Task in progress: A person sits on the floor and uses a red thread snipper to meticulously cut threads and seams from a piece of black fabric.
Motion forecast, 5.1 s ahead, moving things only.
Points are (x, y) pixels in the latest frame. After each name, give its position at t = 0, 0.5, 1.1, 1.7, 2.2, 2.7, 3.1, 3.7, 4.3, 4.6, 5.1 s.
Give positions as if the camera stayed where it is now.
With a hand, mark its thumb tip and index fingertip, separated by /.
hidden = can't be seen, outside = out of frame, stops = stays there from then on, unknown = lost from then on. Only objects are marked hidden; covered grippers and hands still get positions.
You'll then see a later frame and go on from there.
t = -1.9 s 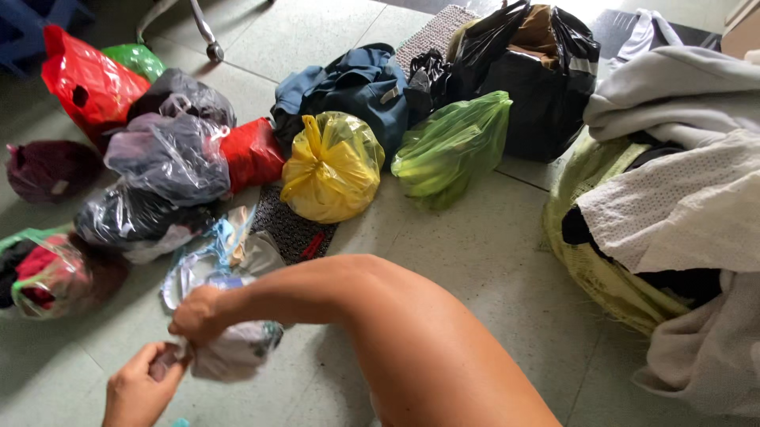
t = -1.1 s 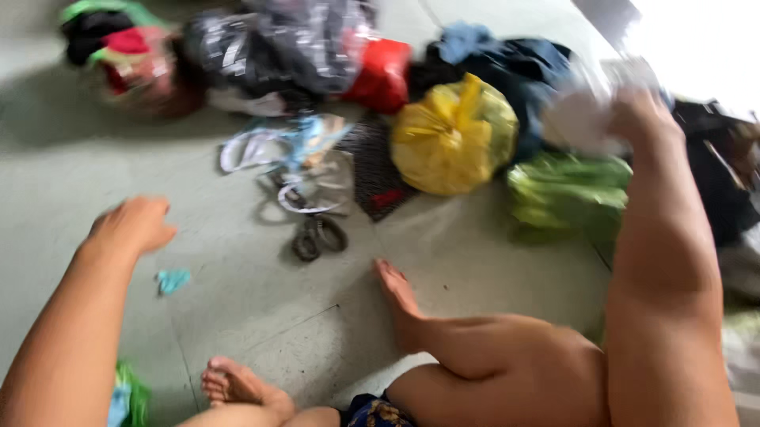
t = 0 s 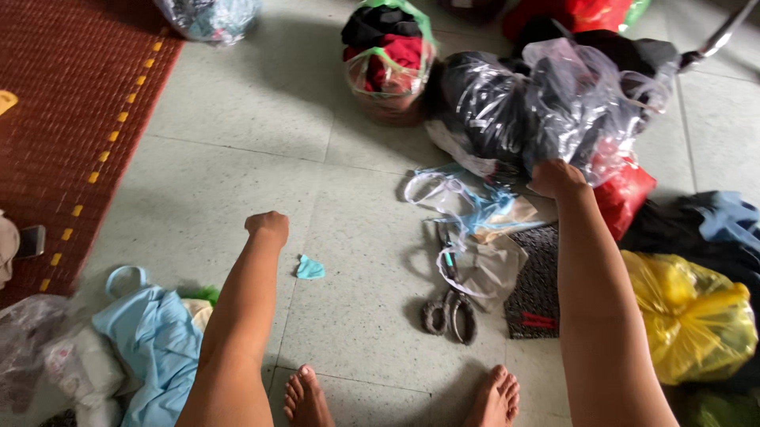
green bag of red and black clothes: (388, 59) (388, 59) (388, 59) (388, 59) (388, 59) (388, 59) (378, 111) (373, 157) (357, 157) (293, 135) (271, 136)
knotted clear bag of dark clothes: (479, 109) (479, 109) (479, 109) (479, 109) (479, 109) (479, 109) (479, 109) (479, 109) (479, 109) (477, 109) (444, 171)
left hand: (278, 240)/(280, 240) (313, 217)/(294, 193) (317, 168)/(294, 162) (318, 164)/(291, 154) (319, 159)/(287, 147) (318, 168)/(292, 162) (316, 175)/(291, 164) (319, 176)/(314, 171) (367, 206)/(362, 183) (301, 179)/(296, 149) (416, 196)/(419, 186)
right hand: (521, 186)/(530, 183) (414, 142)/(430, 149) (393, 164)/(394, 138) (273, 80)/(266, 47) (252, 45)/(251, 47) (347, 14)/(360, 2) (323, 113)/(332, 95) (417, 157)/(414, 146) (467, 152)/(472, 121) (463, 151)/(481, 117) (415, 237)/(417, 239)

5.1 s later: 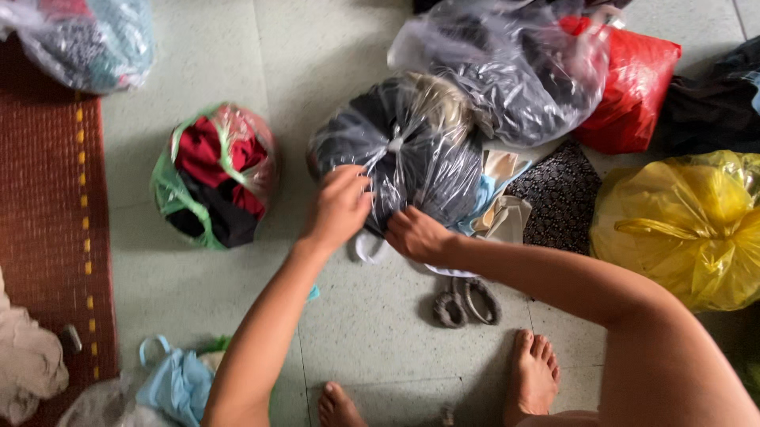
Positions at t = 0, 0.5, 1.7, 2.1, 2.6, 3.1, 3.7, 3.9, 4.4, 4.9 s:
knotted clear bag of dark clothes: (398, 152) (393, 168) hidden hidden (378, 159) stops
clear plastic bag with white handles: (511, 65) (511, 65) (422, 184) (371, 302) (415, 345) (410, 344) (408, 320) (400, 349) (338, 382) outside
black fabric garment: (522, 71) (522, 71) (457, 258) outside (440, 419) (439, 394) (415, 337) (423, 364) (577, 358) (499, 400)
left hand: (372, 197)/(371, 186) (399, 189)/(388, 167) (299, 205)/(363, 184) (301, 387)/(341, 346) outside/(376, 417) (417, 388)/(409, 370) (400, 380)/(397, 372) (365, 387)/(368, 380) (227, 403)/(228, 409) outside
right hand: (387, 244)/(391, 245) (400, 266)/(390, 251) (400, 407)/(391, 379) outside outside (448, 404)/(434, 395) (421, 342)/(434, 313) (441, 364)/(445, 345) (727, 371)/(688, 330) (667, 336)/(655, 312)

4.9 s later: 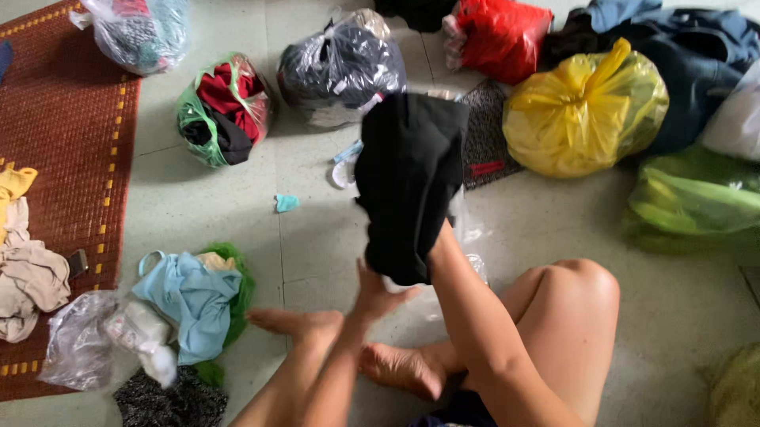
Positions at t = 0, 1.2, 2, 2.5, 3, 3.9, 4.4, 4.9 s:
knotted clear bag of dark clothes: (342, 71) (342, 71) (342, 71) (342, 71) (342, 71) (342, 71) (342, 71) (326, 46)
clear plastic bag with white handles: (468, 243) (515, 228) (549, 232) stops
black fabric garment: (410, 178) (327, 252) (329, 240) (356, 251) (363, 254) (310, 264) (298, 257) (299, 264)
bunch of blue and beige fabric scraps: (347, 160) (347, 160) (347, 160) (347, 160) (347, 160) (403, 95) (402, 125) (402, 125)
left hand: (413, 285)/(380, 253) (333, 289)/(325, 286) (346, 296)/(343, 288) (304, 240)/(295, 237) (306, 241)/(283, 241) (276, 284)/(282, 284) (257, 280)/(260, 288) (267, 304)/(268, 304)
right hand: (510, 116)/(504, 108) (488, 253)/(492, 232) (416, 260)/(404, 253) (418, 259)/(428, 245) (416, 212)/(416, 205) (397, 118)/(404, 115) (391, 117)/(389, 91) (341, 63)/(334, 53)

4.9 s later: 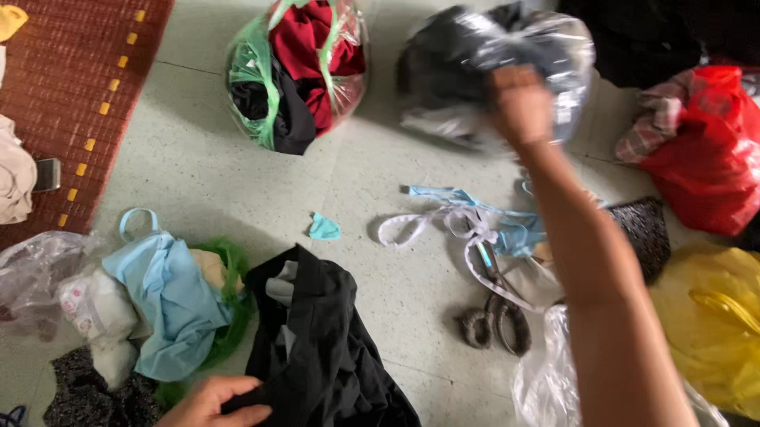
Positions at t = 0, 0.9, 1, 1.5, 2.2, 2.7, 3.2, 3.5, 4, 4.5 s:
knotted clear bag of dark clothes: (495, 74) (563, 140) stops
black fabric garment: (321, 350) (346, 375) (349, 389) outside outside outside outside outside outside outside
bunch of blue and beige fabric scraps: (522, 243) (529, 235) (510, 249) (487, 230) stops
red thread snipper: hidden hidden hidden hidden hidden (617, 377) outside outside outside outside
left hand: (263, 412)/(264, 395) (299, 385)/(306, 365) (310, 381)/(303, 344) (383, 371)/(368, 366) (389, 415)/(386, 368) outside/(434, 425) outside/(438, 423) outside outside outside
right hand: (496, 97)/(495, 78) (516, 262)/(519, 251) (498, 268)/(507, 259) (489, 399)/(531, 356) (595, 334)/(599, 321) (589, 378)/(596, 375) outside outside outside outside

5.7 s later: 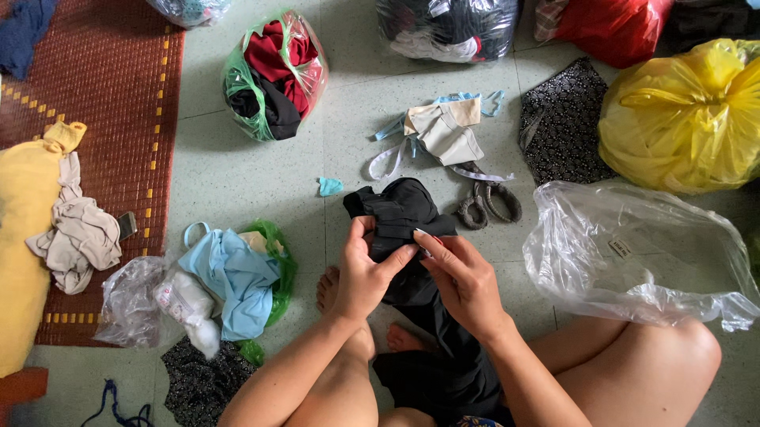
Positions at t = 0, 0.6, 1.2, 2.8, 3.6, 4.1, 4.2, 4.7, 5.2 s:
black fabric garment: (406, 243) (408, 238) (407, 241) (414, 220) (405, 256) (403, 257) (404, 254) (408, 257) (413, 255)
red thread snipper: (435, 247) (444, 240) (446, 241) (451, 215) (458, 234) (448, 228) (449, 226) (464, 267) (445, 261)
left hand: (419, 251)/(393, 232) (418, 243)/(393, 228) (423, 246)/(398, 227) (407, 212)/(384, 191) (418, 219)/(396, 201) (414, 227)/(394, 204) (413, 229)/(396, 205) (420, 237)/(406, 239) (420, 242)/(407, 246)
right hand: (427, 263)/(417, 237) (430, 252)/(419, 229) (436, 255)/(422, 234) (434, 235)/(427, 209) (442, 248)/(448, 217) (433, 240)/(419, 214) (432, 240)/(418, 216) (447, 249)/(428, 228) (434, 266)/(431, 235)

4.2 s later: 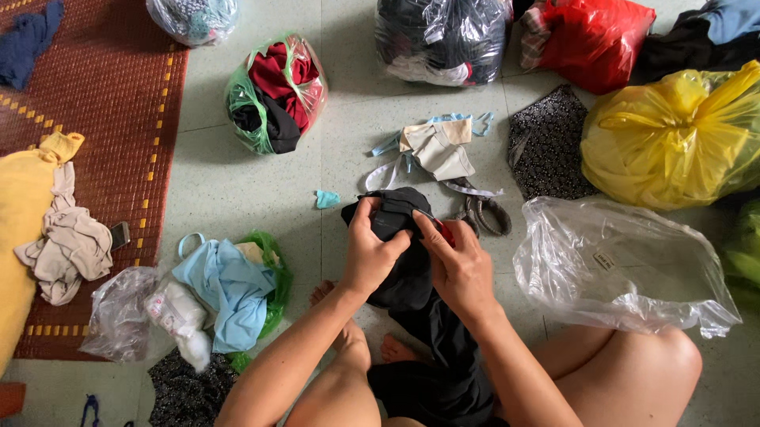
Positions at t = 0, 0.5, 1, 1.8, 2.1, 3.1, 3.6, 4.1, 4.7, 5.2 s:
red thread snipper: (444, 231) (457, 271) (441, 264) (453, 274) (438, 257) (442, 252) (427, 243) (441, 273) (458, 288) (450, 268)
left hand: (410, 235)/(395, 213) (416, 242)/(403, 244) (417, 247)/(405, 250) (417, 257)/(407, 254) (418, 256)/(407, 250) (421, 263)/(412, 258) (407, 264)/(401, 262) (410, 271)/(402, 264) (411, 275)/(410, 269) (412, 281)/(407, 275)
right hand: (428, 245)/(416, 222) (442, 254)/(424, 235) (430, 269)/(428, 240) (438, 260)/(417, 244) (432, 268)/(421, 241) (437, 272)/(424, 247) (424, 264)/(413, 241) (440, 273)/(421, 255) (421, 287)/(429, 267) (424, 273)/(423, 274)

